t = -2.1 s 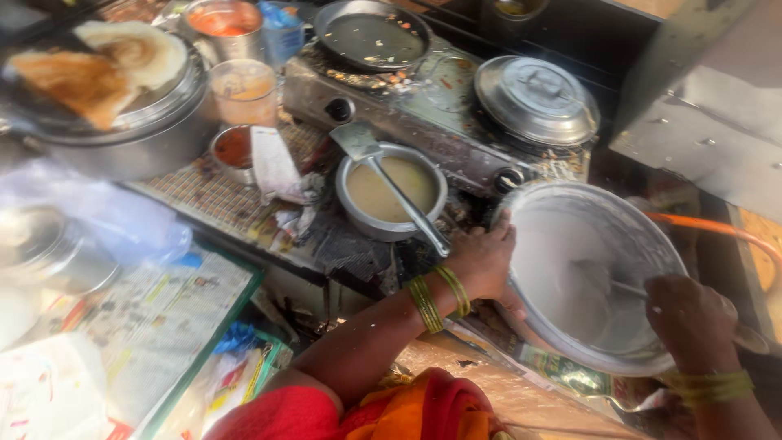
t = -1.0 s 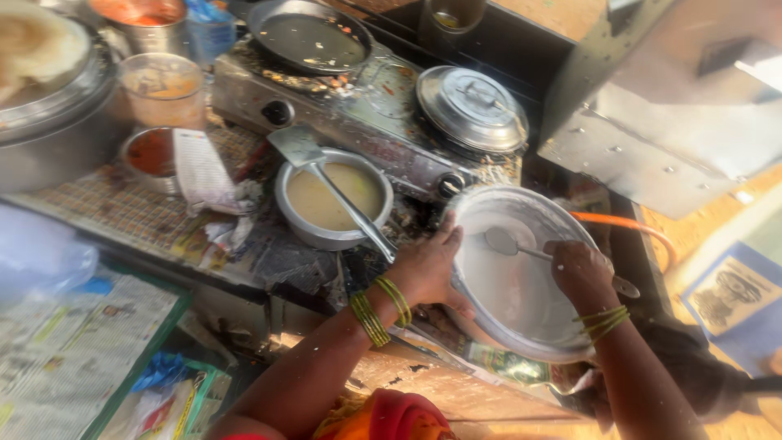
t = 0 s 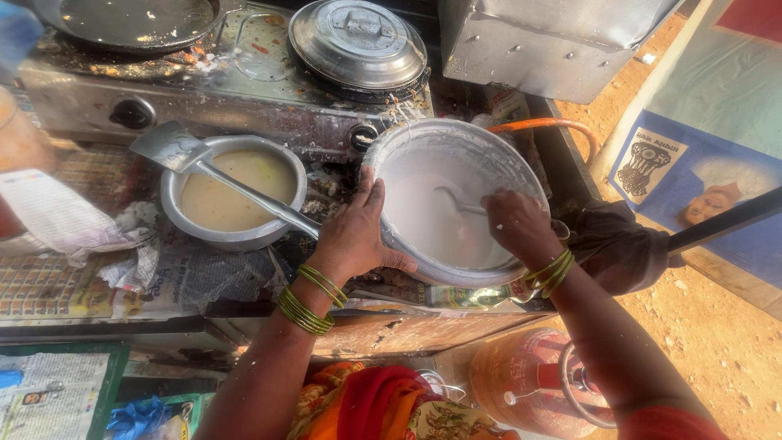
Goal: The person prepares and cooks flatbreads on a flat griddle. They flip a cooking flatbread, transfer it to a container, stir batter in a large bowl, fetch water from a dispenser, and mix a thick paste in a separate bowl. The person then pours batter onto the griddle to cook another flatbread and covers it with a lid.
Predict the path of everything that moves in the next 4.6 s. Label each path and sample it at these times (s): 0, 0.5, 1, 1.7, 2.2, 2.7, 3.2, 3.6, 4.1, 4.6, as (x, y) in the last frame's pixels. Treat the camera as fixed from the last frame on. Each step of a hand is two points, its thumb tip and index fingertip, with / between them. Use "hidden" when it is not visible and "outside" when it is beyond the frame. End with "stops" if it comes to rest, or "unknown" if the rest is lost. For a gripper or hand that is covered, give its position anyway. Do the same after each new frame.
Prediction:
steel ladle: (489, 213) (466, 228) (514, 195) (450, 228) (513, 211) (458, 238) (505, 225) (472, 223) (468, 232) (451, 225)
left hand: (413, 275)/(374, 176) (408, 273)/(369, 177) (407, 274)/(369, 177) (403, 276)/(366, 176) (404, 276)/(367, 179) (401, 279)/(369, 180) (411, 272)/(384, 176) (413, 283)/(381, 180) (413, 279)/(380, 181) (400, 285)/(365, 183)
right hand: (495, 206)/(487, 211) (488, 245)/(478, 224) (526, 199)/(517, 198) (467, 242)/(462, 224) (521, 209)/(514, 215) (470, 244)/(464, 228) (514, 222)/(505, 228) (491, 234)/(484, 223) (475, 244)/(463, 227) (462, 230)/(450, 227)

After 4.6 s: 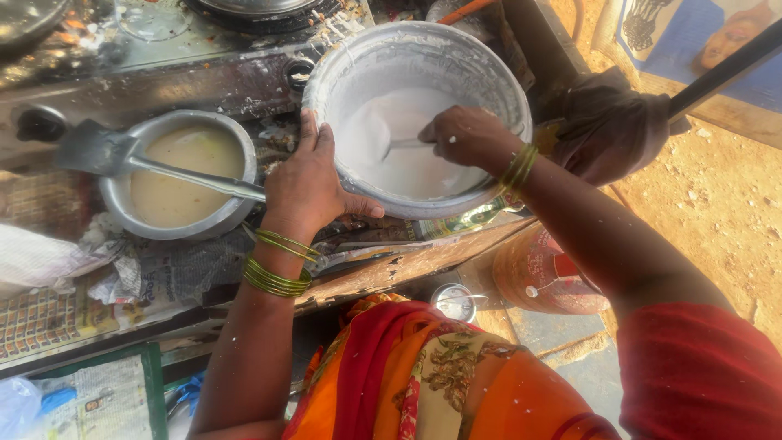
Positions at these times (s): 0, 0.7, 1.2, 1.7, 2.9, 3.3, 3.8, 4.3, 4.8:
steel ladle: (428, 142) (478, 138) (484, 133) (493, 144) (442, 128) (459, 110) (449, 111) (449, 113) (442, 113)
left hand: (381, 224)/(317, 124) (373, 216)/(310, 117) (373, 214)/(308, 116) (390, 225)/(329, 125) (390, 214)/(337, 109) (376, 221)/(328, 112) (369, 217)/(324, 111) (370, 211)/(323, 109) (367, 210)/(322, 108)
right hand: (440, 144)/(428, 144) (483, 130)/(486, 142) (480, 123)/(478, 128) (493, 139)/(489, 147) (452, 131)/(441, 134) (460, 105)/(455, 114) (450, 109)/(445, 116) (451, 108)/(446, 115) (445, 112)/(436, 118)

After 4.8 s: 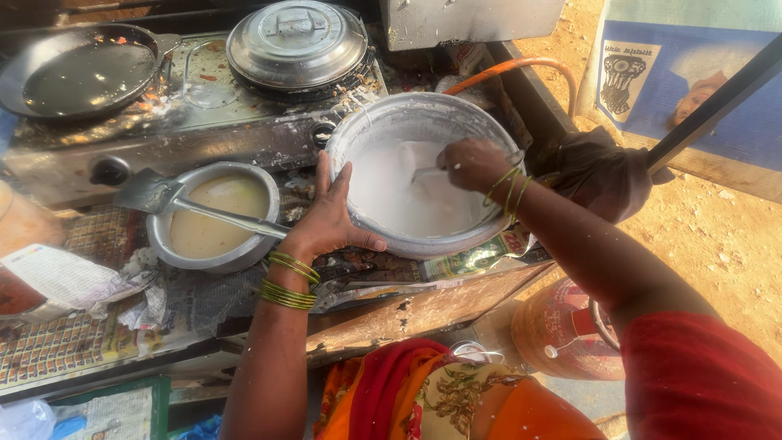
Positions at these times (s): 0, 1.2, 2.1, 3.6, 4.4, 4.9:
steel ladle: (452, 169) (475, 206) (447, 201) (440, 194) (441, 182) (480, 173)
left hand: (380, 254)/(344, 163) (381, 261)/(359, 170) (381, 258)/(358, 169) (380, 255)/(343, 163) (380, 256)/(342, 165) (388, 256)/(349, 166)
right hand: (455, 168)/(447, 173) (487, 208)/(473, 206) (449, 206)/(440, 204) (450, 192)/(437, 195) (457, 194)/(448, 176) (494, 176)/(490, 175)

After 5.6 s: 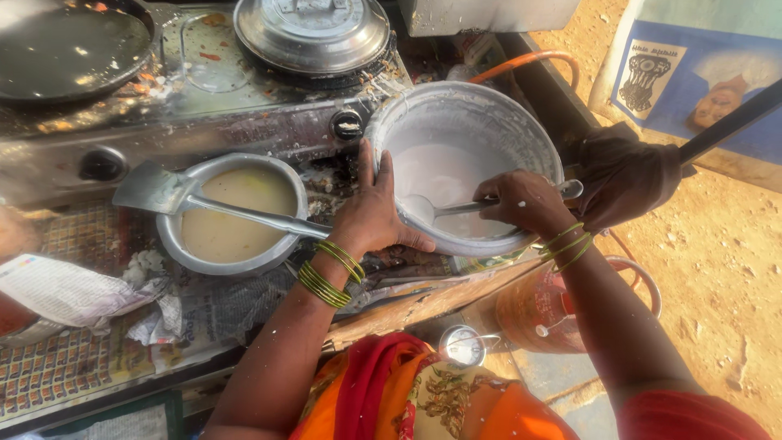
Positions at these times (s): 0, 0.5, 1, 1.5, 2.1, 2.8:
steel ladle: (477, 205) (509, 160) (500, 193) (473, 189) (520, 149) (453, 196)
left hand: (431, 254)/(379, 149) (433, 250)/(378, 147) (430, 258)/(371, 154) (425, 256)/(373, 148) (446, 262)/(370, 174) (412, 253)/(357, 161)
right hand: (487, 214)/(482, 199) (518, 164)/(518, 162) (502, 195)/(500, 196) (483, 195)/(480, 186) (516, 150)/(509, 146) (458, 205)/(448, 191)

